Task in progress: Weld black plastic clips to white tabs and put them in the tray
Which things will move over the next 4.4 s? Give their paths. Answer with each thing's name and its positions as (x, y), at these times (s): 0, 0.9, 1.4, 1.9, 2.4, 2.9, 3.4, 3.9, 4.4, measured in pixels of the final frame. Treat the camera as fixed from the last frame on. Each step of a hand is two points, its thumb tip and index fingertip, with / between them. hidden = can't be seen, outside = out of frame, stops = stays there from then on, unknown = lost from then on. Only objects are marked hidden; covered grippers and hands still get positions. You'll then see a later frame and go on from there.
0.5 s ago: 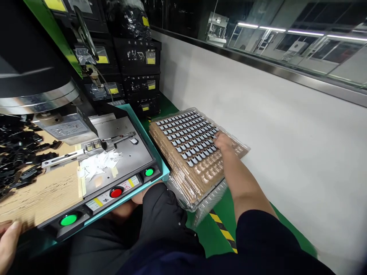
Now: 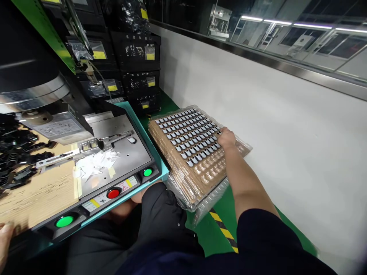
black clip with white tab: (220, 132) (215, 126) stops
black plastic clip: hidden hidden hidden hidden hidden hidden hidden (16, 178) (23, 189)
black plastic clip: hidden hidden hidden hidden hidden hidden (36, 163) (40, 166) (66, 166)
small white tab: hidden hidden (82, 169) (70, 176) (59, 154) (80, 142) stops
small white tab: hidden hidden (108, 157) (110, 152) (95, 138) (89, 139) stops
right hand: (219, 137)/(222, 131) (130, 152)/(122, 150) (115, 158)/(110, 160) (119, 153)/(109, 150) (104, 141)/(98, 140) (100, 147)/(90, 137) (108, 152)/(101, 145) (111, 152)/(105, 148) (110, 152)/(104, 149)

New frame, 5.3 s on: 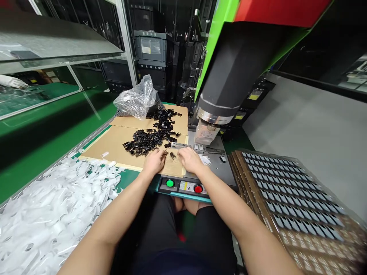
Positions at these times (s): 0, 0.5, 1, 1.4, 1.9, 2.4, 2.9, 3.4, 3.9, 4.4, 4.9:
black plastic clip: (165, 153) (166, 154) (187, 149) (198, 148) (199, 148) (199, 148) (199, 148) (199, 148) (199, 148) (198, 147) (195, 148)
black plastic clip: (173, 155) (172, 156) (204, 151) (202, 149) (203, 149) (203, 149) (203, 149) (203, 149) (203, 149) (204, 148) (210, 150)
left hand: (165, 155)/(166, 155) (166, 156)/(166, 155) (185, 152)/(187, 150) (198, 151)/(199, 148) (181, 170)/(181, 157) (175, 180)/(178, 165) (196, 170)/(196, 160) (198, 172)/(198, 162) (200, 173)/(201, 164) (197, 151)/(197, 145) (198, 151)/(195, 148)
right hand: (183, 158)/(178, 156) (177, 158)/(173, 157) (206, 153)/(204, 149) (203, 152)/(202, 149) (226, 178)/(224, 167) (227, 188)/(225, 178) (209, 169)/(209, 158) (205, 172)/(201, 162) (207, 171)/(205, 161) (205, 154)/(207, 146) (207, 152)/(206, 148)

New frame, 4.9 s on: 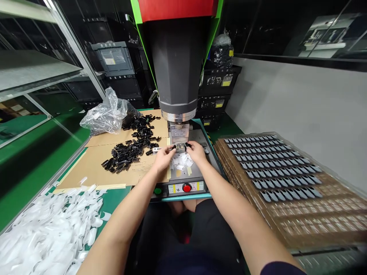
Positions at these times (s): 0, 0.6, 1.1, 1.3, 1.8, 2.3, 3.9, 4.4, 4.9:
black plastic clip: (173, 147) (180, 181) (179, 184) (179, 185) (178, 187) (180, 189) (335, 198) (340, 195) (327, 185)
black plastic clip: (188, 145) (186, 180) (186, 184) (186, 184) (189, 186) (190, 189) (336, 200) (323, 194) (323, 194)
small white tab: hidden (183, 180) (183, 182) (183, 182) (178, 185) (179, 187) hidden hidden hidden
small white tab: hidden (184, 178) (185, 182) (185, 182) (192, 183) (193, 186) hidden hidden hidden
left hand: (177, 150)/(175, 147) (183, 186)/(179, 179) (184, 188)/(180, 182) (184, 188)/(180, 182) (179, 183)/(181, 178) (179, 185)/(183, 179) unknown
right hand: (187, 148)/(186, 144) (185, 184)/(185, 175) (184, 187)/(185, 178) (183, 188)/(185, 179) (192, 184)/(190, 175) (192, 186)/(189, 177) (325, 199)/(329, 196) (337, 201)/(344, 193) (327, 189)/(327, 184)

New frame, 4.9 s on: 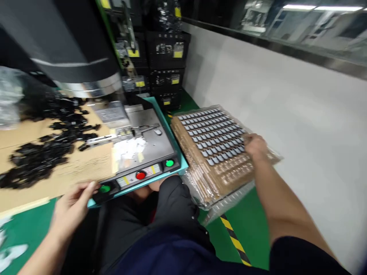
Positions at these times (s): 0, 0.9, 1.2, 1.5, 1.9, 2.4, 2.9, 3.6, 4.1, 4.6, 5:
black plastic clip: hidden hidden hidden hidden hidden (88, 133) (83, 144) (77, 159) (75, 163) (81, 160) (92, 160)
black plastic clip: hidden hidden hidden hidden hidden hidden hidden (85, 153) (90, 156) (123, 135) (127, 128)
small white tab: hidden (129, 151) (123, 149) (119, 131) (123, 129) (121, 128) (121, 128) hidden hidden hidden hidden
small white tab: hidden (141, 144) (144, 140) (131, 127) (128, 127) (127, 127) (127, 127) hidden hidden hidden hidden
left hand: (94, 185)/(95, 186) (129, 156)/(129, 157) (123, 151)/(122, 153) (118, 134)/(121, 135) (126, 136)/(126, 130) (87, 139)/(93, 125) (85, 148)/(91, 142) (79, 165)/(80, 156) (82, 161)/(79, 158) (85, 163)/(85, 155) (90, 165)/(96, 159)
right hand: (246, 141)/(247, 137) (142, 146)/(140, 147) (147, 140)/(142, 138) (135, 130)/(130, 129) (136, 132)/(125, 130) (143, 138)/(136, 131) (143, 138)/(137, 134) (109, 150)/(98, 144) (96, 157)/(93, 156) (124, 137)/(121, 134) (129, 131)/(128, 126)

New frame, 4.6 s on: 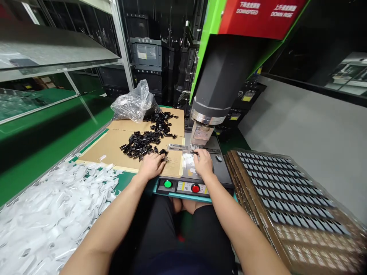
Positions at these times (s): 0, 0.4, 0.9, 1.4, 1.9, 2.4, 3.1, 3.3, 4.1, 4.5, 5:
black plastic clip: (164, 159) (171, 162) (193, 149) (195, 147) (195, 147) (195, 147) (195, 147) (195, 147) (195, 147) (194, 148) (192, 148)
black plastic clip: (195, 153) (198, 149) (198, 149) (198, 148) (198, 148) (198, 148) (198, 148) (198, 148) (198, 148) (200, 149) (204, 150)
black plastic clip: (163, 152) (163, 152) (163, 152) (163, 152) (163, 152) (165, 153) (167, 156) (169, 158) hidden hidden (170, 157)
left hand: (165, 162)/(166, 156) (168, 165)/(171, 162) (194, 149)/(193, 147) (191, 156)/(189, 147) (167, 184)/(173, 168) (162, 154)/(166, 150) (168, 157)/(167, 152) (170, 159)/(170, 156) (171, 164)/(171, 166) (194, 151)/(193, 145) (197, 151)/(194, 148)
right hand: (196, 155)/(193, 152) (199, 152)/(198, 148) (202, 156)/(197, 147) (206, 158)/(203, 148) (227, 192)/(221, 178) (223, 189)/(221, 177) (223, 189)/(221, 177) (223, 189)/(221, 176) (223, 185)/(220, 175) (200, 152)/(202, 145) (202, 150)/(201, 148)

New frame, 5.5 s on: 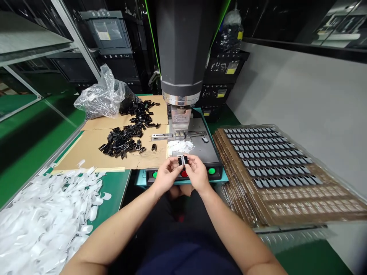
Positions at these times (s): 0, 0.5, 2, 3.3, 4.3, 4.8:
black plastic clip: (180, 160) (183, 165) (183, 168) (184, 170) (165, 145) hidden
black plastic clip: (186, 160) (188, 164) (193, 167) (194, 165) (206, 138) (204, 135)
small white tab: (182, 160) (185, 165) (182, 168) (184, 172) (165, 144) hidden
small white tab: (184, 160) (187, 164) (195, 167) hidden (207, 137) (204, 134)
left hand: (184, 166)/(180, 159) (186, 170)/(184, 163) (181, 168)/(185, 161) (183, 169)/(184, 164) (168, 148)/(162, 143) unknown
right hand: (184, 164)/(185, 156) (186, 167)/(189, 160) (194, 169)/(193, 160) (194, 167)/(198, 165) (205, 140)/(207, 135) (190, 128)/(188, 130)

